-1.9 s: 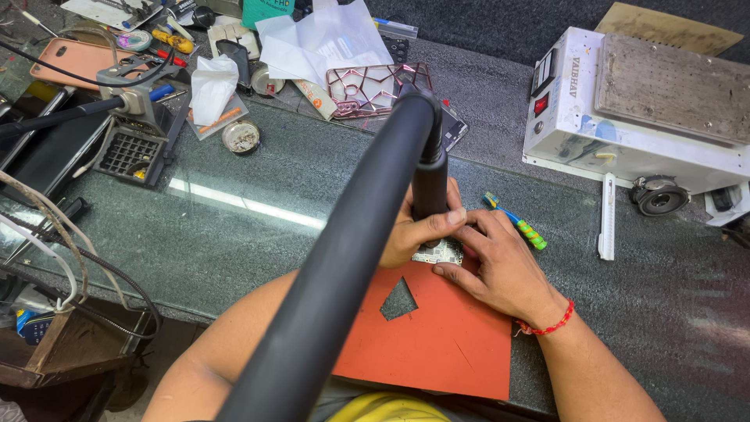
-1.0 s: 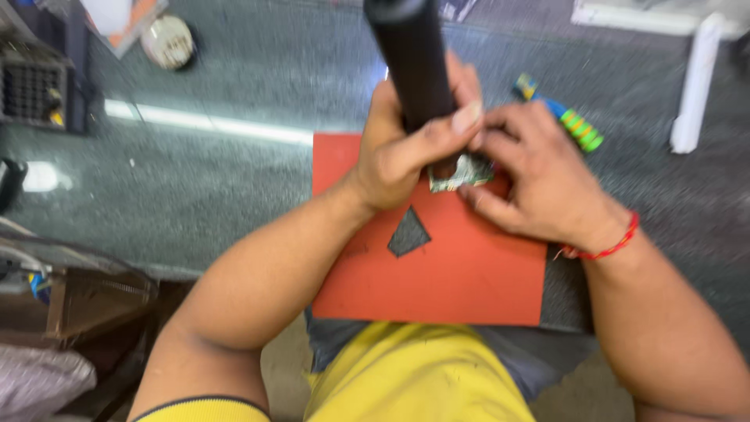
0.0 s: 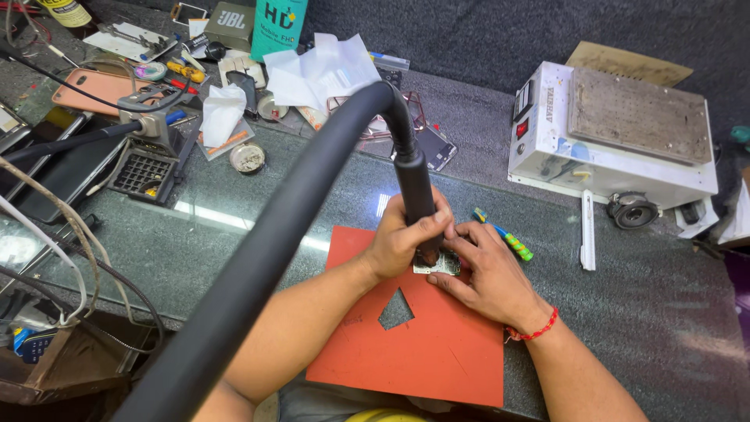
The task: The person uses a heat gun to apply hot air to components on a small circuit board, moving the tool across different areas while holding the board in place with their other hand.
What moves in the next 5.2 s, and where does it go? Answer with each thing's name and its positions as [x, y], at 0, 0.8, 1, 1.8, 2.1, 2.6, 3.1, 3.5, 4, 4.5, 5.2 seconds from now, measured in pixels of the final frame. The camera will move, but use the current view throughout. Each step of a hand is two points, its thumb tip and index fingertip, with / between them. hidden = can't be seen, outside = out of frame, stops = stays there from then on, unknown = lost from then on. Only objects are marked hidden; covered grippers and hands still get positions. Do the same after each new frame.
black hot air gun with hose: [416, 197] [418, 197] [419, 193] [412, 188] [401, 186] [434, 187] [415, 197] [427, 197] [417, 201] [411, 195] [393, 178]
left hand: [443, 212]/[443, 221] [447, 215]/[446, 219] [444, 215]/[443, 219] [440, 202]/[440, 210] [430, 199]/[432, 203] [447, 222]/[440, 230] [445, 216]/[441, 223] [452, 224]/[443, 230] [449, 218]/[444, 227] [442, 216]/[436, 224] [421, 192]/[422, 196]

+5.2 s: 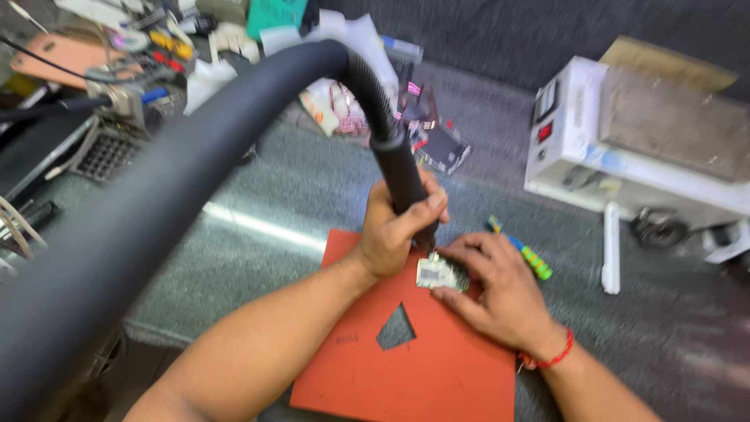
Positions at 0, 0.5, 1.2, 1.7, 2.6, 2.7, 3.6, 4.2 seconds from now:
black hot air gun with hose: [402, 178] [400, 179] [414, 191] [408, 196] [408, 196] [406, 196] [437, 203] [418, 183]
left hand: [433, 196]/[433, 199] [437, 201]/[436, 207] [451, 215]/[444, 224] [446, 216]/[443, 220] [447, 216]/[442, 221] [447, 216]/[443, 221] [459, 234]/[453, 243] [443, 215]/[441, 223]

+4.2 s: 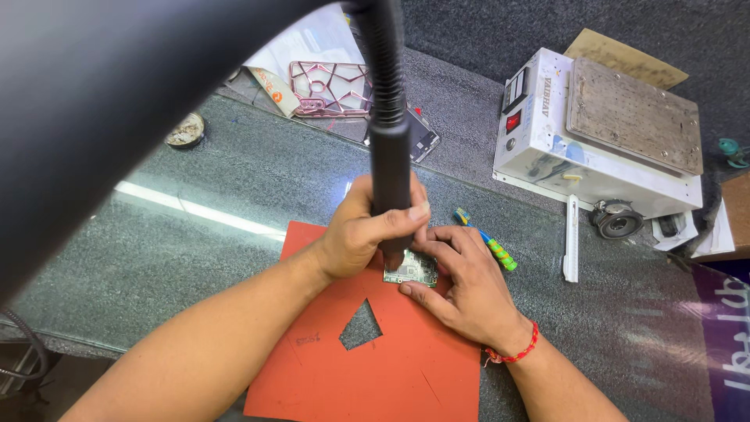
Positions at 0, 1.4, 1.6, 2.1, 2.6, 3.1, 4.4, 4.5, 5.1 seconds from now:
black hot air gun with hose: [390, 173] [388, 175] [383, 175] [392, 173] [385, 177] [394, 189] [398, 190] stops
left hand: [417, 210]/[413, 218] [425, 205]/[411, 222] [422, 202]/[417, 213] [422, 208]/[416, 218] [421, 210]/[414, 214] [429, 221]/[422, 228] stops

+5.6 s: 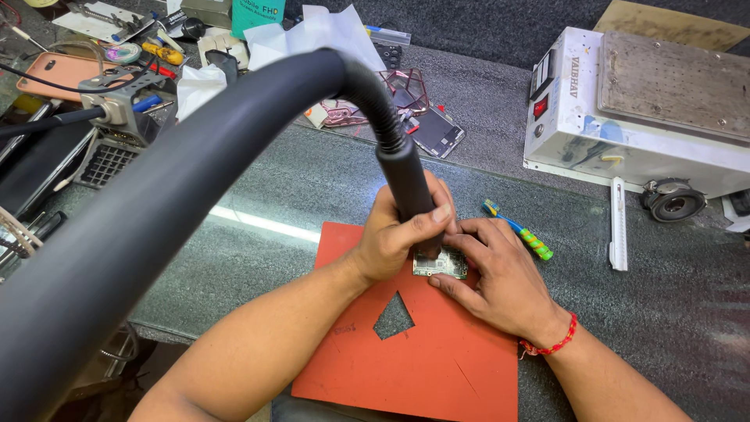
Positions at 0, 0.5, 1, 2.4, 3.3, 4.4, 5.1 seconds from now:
black hot air gun with hose: [408, 188] [409, 191] [410, 195] [394, 202] [398, 180] [382, 179] [395, 179]
left hand: [443, 211]/[441, 218] [448, 217]/[442, 224] [452, 222]/[445, 227] [433, 225]/[439, 227] [430, 191]/[435, 206] [420, 189]/[424, 200] [428, 196]/[432, 207]

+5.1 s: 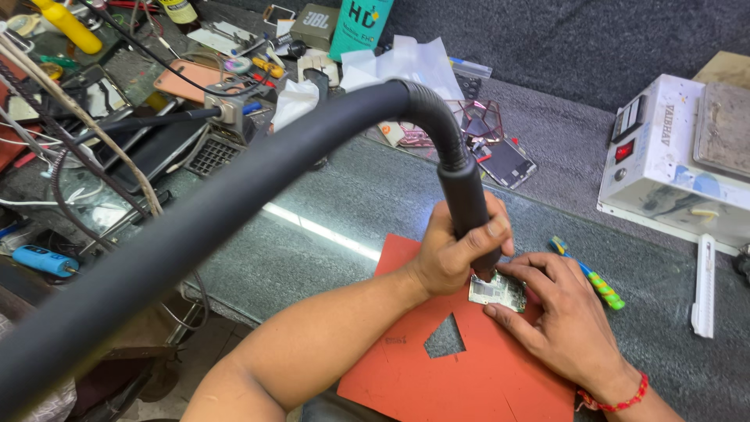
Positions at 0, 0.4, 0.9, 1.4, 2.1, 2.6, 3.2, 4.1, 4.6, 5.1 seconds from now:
black hot air gun with hose: [466, 204] [463, 208] [484, 218] [478, 216] [482, 212] [473, 215] [478, 221] [475, 220] stops
left hand: [500, 224]/[500, 235] [501, 232]/[504, 241] [515, 248]/[508, 254] [509, 243]/[506, 249] [513, 242]/[505, 250] [505, 237]/[499, 249] [514, 246]/[507, 259] [509, 247]/[504, 253] stops
right hand: [489, 310]/[505, 270] [491, 312]/[505, 271] [489, 310]/[512, 273] [488, 311]/[504, 267] [488, 311]/[505, 266] [489, 312]/[502, 264] [489, 312]/[507, 270] [521, 300]/[528, 279] [527, 294]/[535, 277] [496, 310]/[508, 271]

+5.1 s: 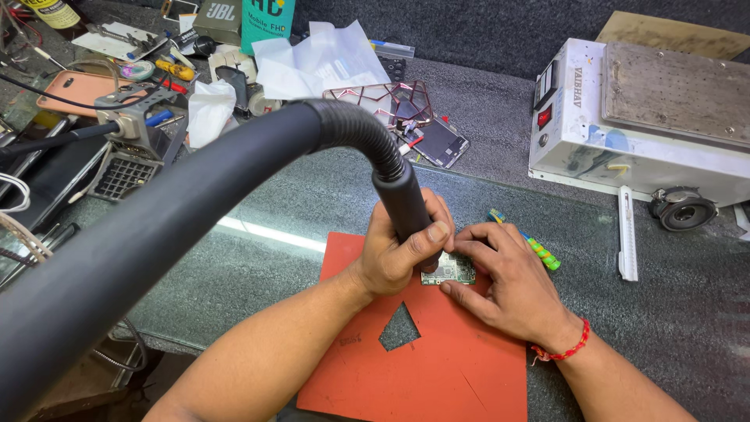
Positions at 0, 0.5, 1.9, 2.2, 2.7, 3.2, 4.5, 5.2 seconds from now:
right hand: [444, 289]/[451, 248] [443, 288]/[450, 247] [442, 288]/[451, 248] [442, 287]/[452, 249] [443, 289]/[449, 245] [503, 250]/[565, 188] [439, 291]/[447, 238] [440, 287]/[449, 241]

